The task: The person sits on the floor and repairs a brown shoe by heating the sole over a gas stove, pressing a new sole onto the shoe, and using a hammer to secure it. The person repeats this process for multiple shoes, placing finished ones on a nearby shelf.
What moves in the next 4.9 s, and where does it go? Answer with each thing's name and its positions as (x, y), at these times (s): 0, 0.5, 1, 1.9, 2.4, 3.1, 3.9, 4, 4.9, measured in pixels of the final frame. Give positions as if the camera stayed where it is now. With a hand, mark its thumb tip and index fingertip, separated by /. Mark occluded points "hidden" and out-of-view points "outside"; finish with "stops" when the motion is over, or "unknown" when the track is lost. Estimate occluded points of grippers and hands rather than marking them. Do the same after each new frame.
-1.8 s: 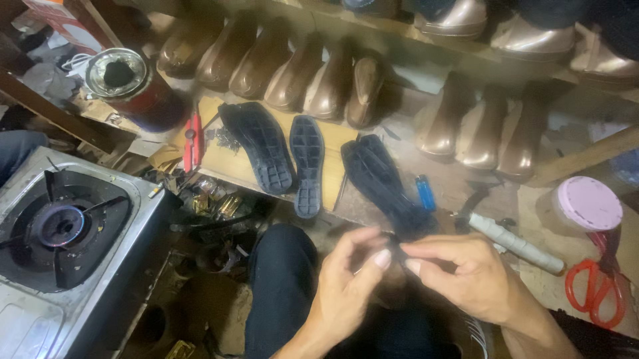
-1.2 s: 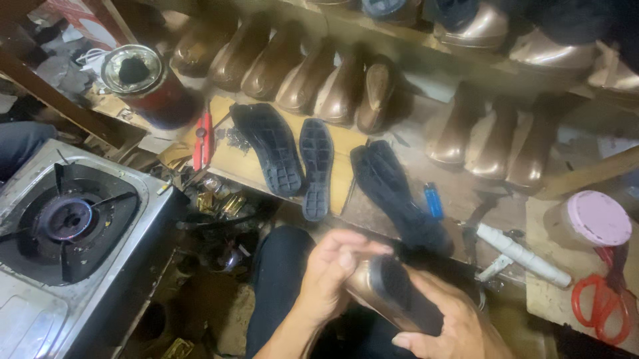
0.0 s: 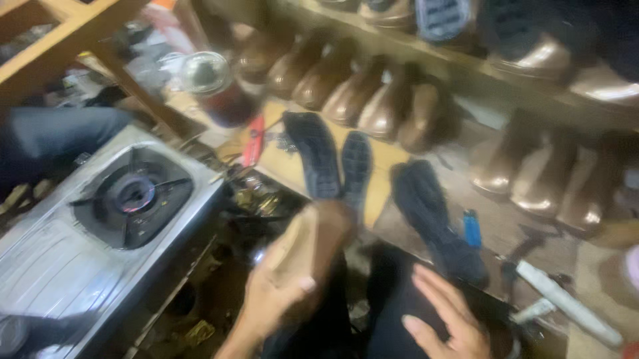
bronze shoe on a last with black sole: (305, 254) (68, 225) (70, 216) (296, 300) (364, 322) (364, 330) (368, 318) (364, 330) (363, 321)
hammer with white-wrapped handle: (554, 294) (554, 294) (554, 294) (554, 294) (555, 284) (468, 305) (461, 299) (464, 321) (462, 322)
left hand: (306, 287)/(293, 239) (117, 220)/(104, 189) (102, 203)/(100, 192) (274, 300)/(272, 246) (368, 295)/(379, 268) (376, 313)/(384, 294) (390, 304)/(388, 297) (385, 297)/(383, 299) (386, 295)/(380, 297)
right hand: (410, 321)/(418, 278) (417, 240)/(423, 202) (419, 227)/(424, 190) (514, 262)/(520, 238) (528, 275)/(518, 238) (430, 343)/(423, 316) (420, 328)/(414, 304) (425, 343)/(418, 324) (409, 345)/(406, 337)

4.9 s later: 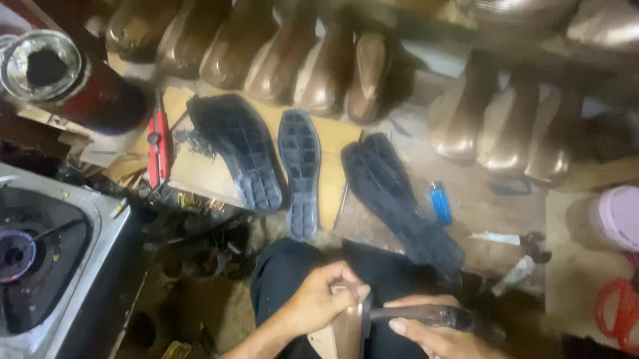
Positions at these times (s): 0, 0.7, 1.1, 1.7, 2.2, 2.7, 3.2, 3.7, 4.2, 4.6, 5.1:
bronze shoe on a last with black sole: (345, 324) (354, 320) (350, 306) outside outside outside outside outside outside outside outside
hammer with white-wrapped handle: (449, 319) (453, 324) (438, 319) (527, 305) (538, 271) (526, 261) stops
left hand: (365, 291)/(358, 292) (367, 297)/(359, 305) (374, 308)/(360, 309) (326, 313)/(354, 310) outside/(343, 343) outside outside outside outside/(368, 303) (388, 354)/(390, 283) (371, 345)/(373, 282)
right hand: (396, 331)/(391, 319) (415, 337)/(406, 324) (400, 337)/(395, 325) (489, 277)/(488, 234) (494, 262)/(478, 230) outside outside outside (397, 344)/(389, 313) (430, 323)/(413, 304) (410, 321)/(393, 302)

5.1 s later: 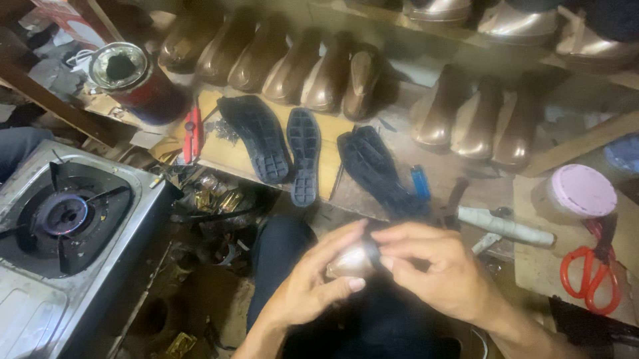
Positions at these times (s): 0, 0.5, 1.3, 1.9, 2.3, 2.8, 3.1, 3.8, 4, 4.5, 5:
bronze shoe on a last with black sole: (357, 261) (366, 272) (389, 267) (341, 228) (341, 228) (341, 228) (341, 228) (352, 251) (352, 254) (350, 259) (348, 261)
translucent plastic glue tub: (566, 199) (566, 199) (560, 193) (451, 191) (419, 200) (427, 193) (494, 174) (541, 189) (547, 194) (548, 190) (553, 191)
round pink lid: (584, 190) (584, 190) (571, 182) (465, 181) (424, 195) (434, 189) (506, 172) (553, 185) (567, 184) (559, 184) (580, 169)
left hand: (359, 287)/(361, 234) (347, 286)/(353, 237) (388, 291)/(383, 252) (420, 254)/(410, 179) (414, 243)/(403, 151) (437, 242)/(408, 146) (352, 230)/(343, 187) (344, 271)/(336, 234) (342, 272)/(334, 236) (343, 269)/(335, 239) (341, 274)/(336, 245)
right hand: (392, 265)/(378, 251) (385, 297)/(372, 260) (536, 190)/(557, 171) (440, 209)/(453, 159) (406, 223)/(403, 169) (427, 235)/(415, 166) (478, 207)/(492, 148) (522, 210)/(548, 167) (542, 196)/(559, 168) (537, 203)/(550, 170) (591, 175)/(584, 170)

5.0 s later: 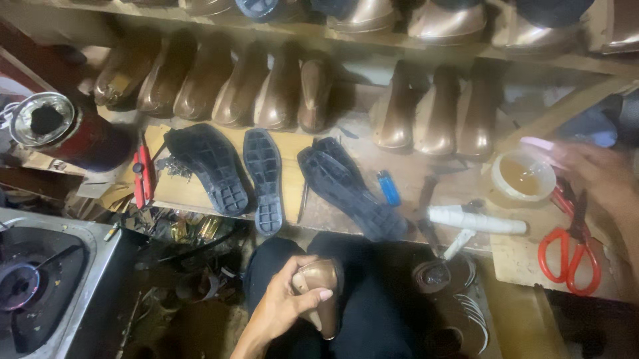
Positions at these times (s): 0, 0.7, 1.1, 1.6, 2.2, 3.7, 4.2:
bronze shoe on a last with black sole: (321, 294) (305, 275) (296, 280) (294, 282) (316, 267) (327, 288) (321, 306)
round pink lid: (544, 148) (551, 161) (555, 171) stops
thin metal glue applicator: (449, 168) (449, 168) (443, 168) (449, 164) (531, 171) (459, 234) (364, 279)
left hand: (327, 295)/(318, 263) (316, 296)/(294, 252) (324, 294)/(298, 244) (320, 292)/(293, 243) (326, 275)/(294, 230) (337, 291)/(308, 237) (345, 297)/(314, 243)
right hand: (557, 150)/(550, 145) (515, 171)/(513, 158) (442, 174)/(451, 171) (463, 174)/(453, 159) (544, 178)/(541, 167) (489, 248)/(476, 230) (387, 285)/(388, 274)

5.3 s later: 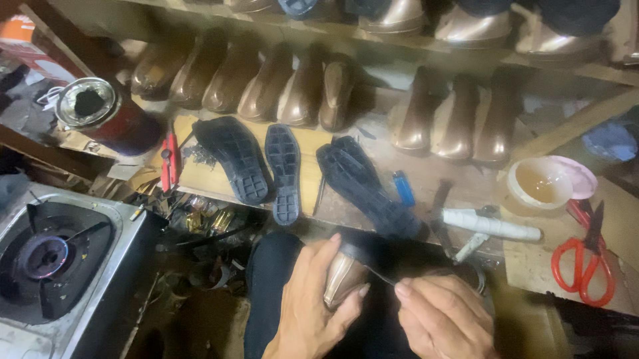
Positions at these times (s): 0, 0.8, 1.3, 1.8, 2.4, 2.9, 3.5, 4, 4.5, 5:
bronze shoe on a last with black sole: (349, 271) (347, 272) (348, 268) (346, 266) (343, 266) (321, 258) (356, 264) (396, 244) (404, 253) (380, 266)
thin metal glue applicator: (381, 276) (379, 275) (372, 270) (375, 273) (372, 274) (431, 175) (425, 185) stops
left hand: (360, 292)/(335, 236) (357, 290)/(333, 236) (357, 286)/(331, 233) (353, 284)/(325, 231) (349, 286)/(323, 234) (326, 277)/(299, 230) (298, 277)/(287, 238) (335, 283)/(305, 229) (366, 302)/(349, 242) (358, 298)/(348, 242)
right hand: (409, 287)/(404, 281) (405, 289)/(404, 282) (394, 286)/(394, 276) (396, 284)/(394, 278) (392, 291)/(392, 280) (440, 186)/(435, 175) (357, 325)/(360, 304) (394, 280)/(394, 235) (395, 293)/(394, 260) (385, 293)/(371, 265)

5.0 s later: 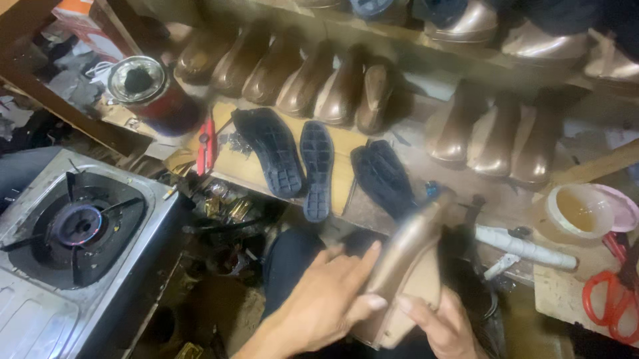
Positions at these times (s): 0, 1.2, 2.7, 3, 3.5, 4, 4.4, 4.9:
bronze shoe on a last with black sole: (404, 274) (389, 272) (423, 112) (415, 111) stops
bronze shoe on a last: (452, 126) (452, 126) (452, 126) (452, 126) (454, 122) (459, 122) (431, 229) (372, 314)
left hand: (384, 304)/(376, 246) (352, 264)/(341, 219) (325, 245)/(320, 245) (323, 244)/(318, 245) (324, 243)/(320, 244) (322, 244)/(320, 243) (372, 293)/(362, 263) (370, 357)/(362, 272)
right hand: (406, 302)/(393, 272) (402, 292)/(429, 250) (411, 72)/(415, 56) (408, 67)/(415, 61) (435, 123)/(460, 90) (450, 120)/(471, 97) (471, 238)/(452, 208) (395, 347)/(379, 274)

